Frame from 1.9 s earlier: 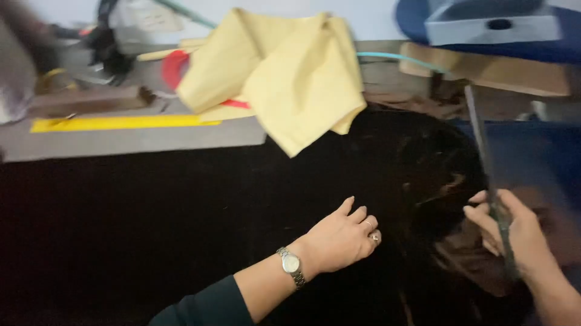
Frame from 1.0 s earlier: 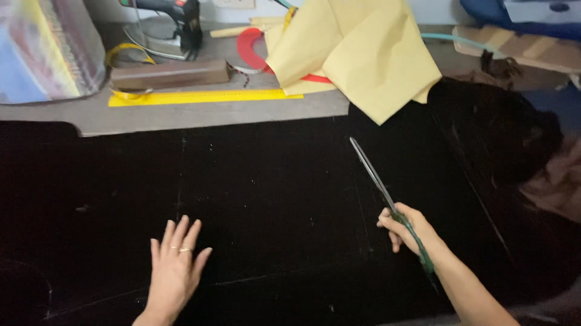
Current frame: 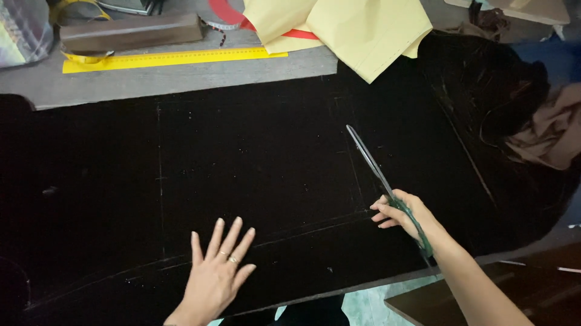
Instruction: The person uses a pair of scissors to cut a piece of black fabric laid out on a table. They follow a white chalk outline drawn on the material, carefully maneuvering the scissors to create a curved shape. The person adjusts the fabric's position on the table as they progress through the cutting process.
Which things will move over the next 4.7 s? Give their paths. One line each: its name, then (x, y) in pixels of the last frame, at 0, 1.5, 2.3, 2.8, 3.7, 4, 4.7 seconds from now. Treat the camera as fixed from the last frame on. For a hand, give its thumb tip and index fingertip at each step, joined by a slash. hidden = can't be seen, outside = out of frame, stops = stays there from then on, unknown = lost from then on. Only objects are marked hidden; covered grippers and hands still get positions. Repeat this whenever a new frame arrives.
large scissors with green handle: (390, 193) (428, 211) (430, 214) (428, 211) (421, 206) (417, 208) (404, 198)
left hand: (254, 267)/(253, 230) (246, 233)/(238, 196) (245, 234)/(238, 197) (249, 232)/(239, 198) (144, 233)/(116, 205) (116, 239)/(84, 221) (114, 242)/(84, 225)
right hand: (376, 205)/(373, 207) (413, 220)/(412, 223) (416, 223)/(414, 227) (416, 223)/(412, 224) (410, 219)/(408, 218) (404, 219)/(401, 222) (390, 211)/(389, 214)

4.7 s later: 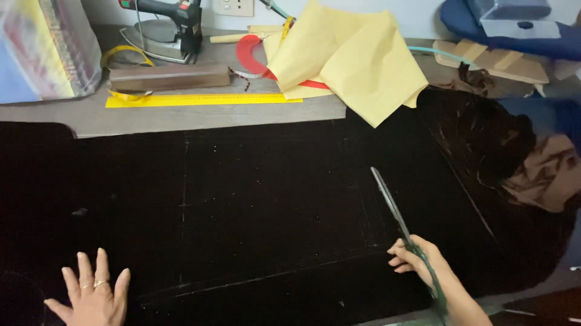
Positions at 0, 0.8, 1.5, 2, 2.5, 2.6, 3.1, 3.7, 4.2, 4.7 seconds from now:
large scissors with green handle: (406, 235) (361, 199) (345, 211) (240, 238) (119, 272) (113, 270) (81, 239) (86, 268) outside outside
left hand: (126, 269)/(99, 250) (106, 292)/(107, 286) (95, 301)/(62, 288) outside outside outside outside outside outside outside
right hand: (393, 248)/(392, 250) (352, 210)/(356, 210) (335, 222)/(339, 223) (230, 257)/(238, 257) (111, 290)/(120, 290) (104, 288)/(114, 289) (73, 262)/(83, 260) (73, 281)/(84, 285) outside outside

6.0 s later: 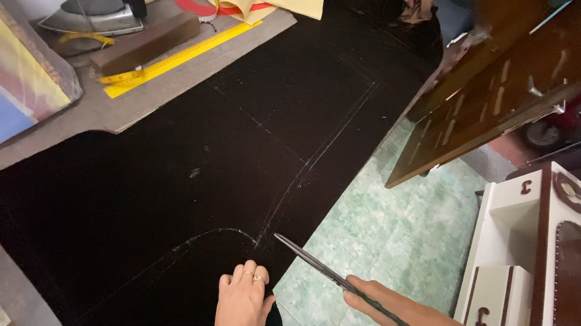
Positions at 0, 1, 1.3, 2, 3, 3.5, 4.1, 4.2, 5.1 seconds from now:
large scissors with green handle: hidden (346, 293) (349, 300) (352, 306) (354, 323) (344, 321) (333, 324) outside outside
left hand: (272, 298)/(264, 285) (274, 298)/(265, 286) (271, 299)/(265, 287) (271, 288)/(266, 287) (272, 282)/(268, 283) (254, 277)/(249, 267) (243, 296)/(254, 273) (244, 299)/(256, 277) (242, 301)/(253, 275)

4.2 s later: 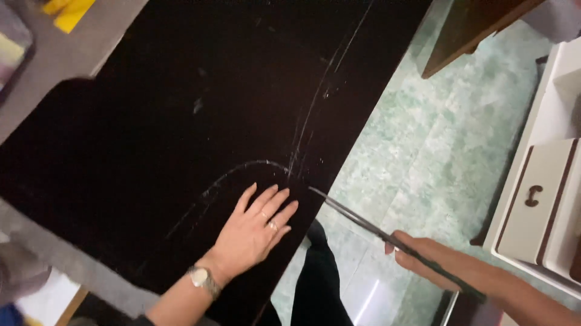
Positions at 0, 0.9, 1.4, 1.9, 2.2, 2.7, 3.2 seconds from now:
large scissors with green handle: (389, 239) (387, 241) (386, 240) (390, 240) (388, 241) (398, 251) (361, 261)
left hand: (290, 224)/(297, 202) (288, 227)/(294, 200) (288, 227)/(295, 202) (289, 223)/(295, 199) (288, 219)/(293, 184) (233, 217)/(234, 186) (132, 273)/(136, 261)
right hand: (393, 249)/(385, 258) (398, 264)/(379, 242) (382, 253)/(381, 261) (386, 251)/(383, 254) (383, 253)/(386, 261) (415, 274)/(404, 255) (376, 292)/(365, 258)

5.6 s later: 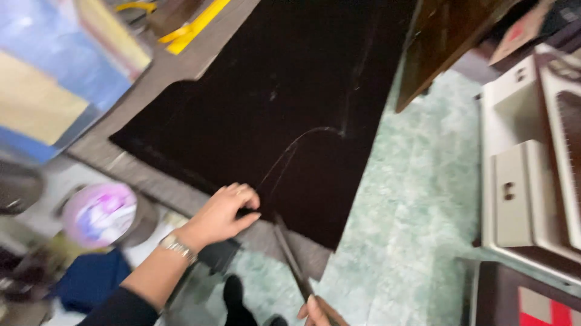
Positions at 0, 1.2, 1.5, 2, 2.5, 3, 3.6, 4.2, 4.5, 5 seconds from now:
large scissors with green handle: hidden (206, 306) (199, 302) (194, 295) (205, 299) (201, 299) (197, 296) (198, 287) stops
black fabric with chalk outline: (295, 95) (295, 95) (295, 95) (295, 95) (295, 95) (295, 95) (295, 95) (295, 95) (239, 155) (236, 155)
left hand: (258, 217)/(253, 212) (238, 215)/(241, 209) (235, 218)/(239, 206) (231, 221)/(236, 209) (231, 221)/(235, 209) (230, 220)/(235, 208) (231, 216)/(235, 208) (239, 205)/(233, 206) (240, 200)/(234, 204) (227, 196)/(236, 203)

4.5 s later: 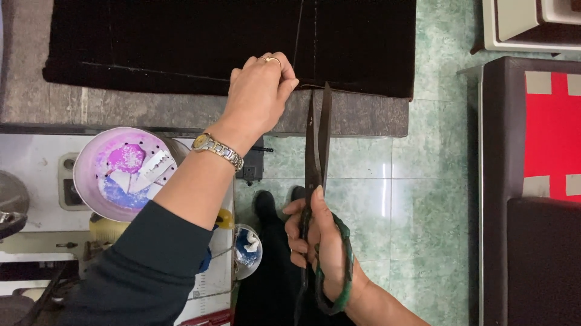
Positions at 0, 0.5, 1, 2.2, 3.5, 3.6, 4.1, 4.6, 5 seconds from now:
black fabric with chalk outline: (236, 33) (235, 30) (237, 28) (238, 31) (237, 26) (224, 66) (226, 45) stops
left hand: (293, 80)/(288, 88) (275, 82)/(293, 84) (290, 80)/(306, 80) (289, 82)/(310, 89) (297, 100)/(305, 97) (300, 94)/(305, 92) (305, 62)/(308, 30) (316, 62)/(313, 26) (309, 61)/(309, 23)
right hand: (319, 191)/(286, 212) (318, 186)/(287, 208) (317, 185)/(287, 207) (316, 186)/(286, 208) (310, 176)/(302, 212) (310, 176)/(298, 203) (308, 180)/(293, 205) (311, 184)/(290, 199) (310, 178)/(292, 202)

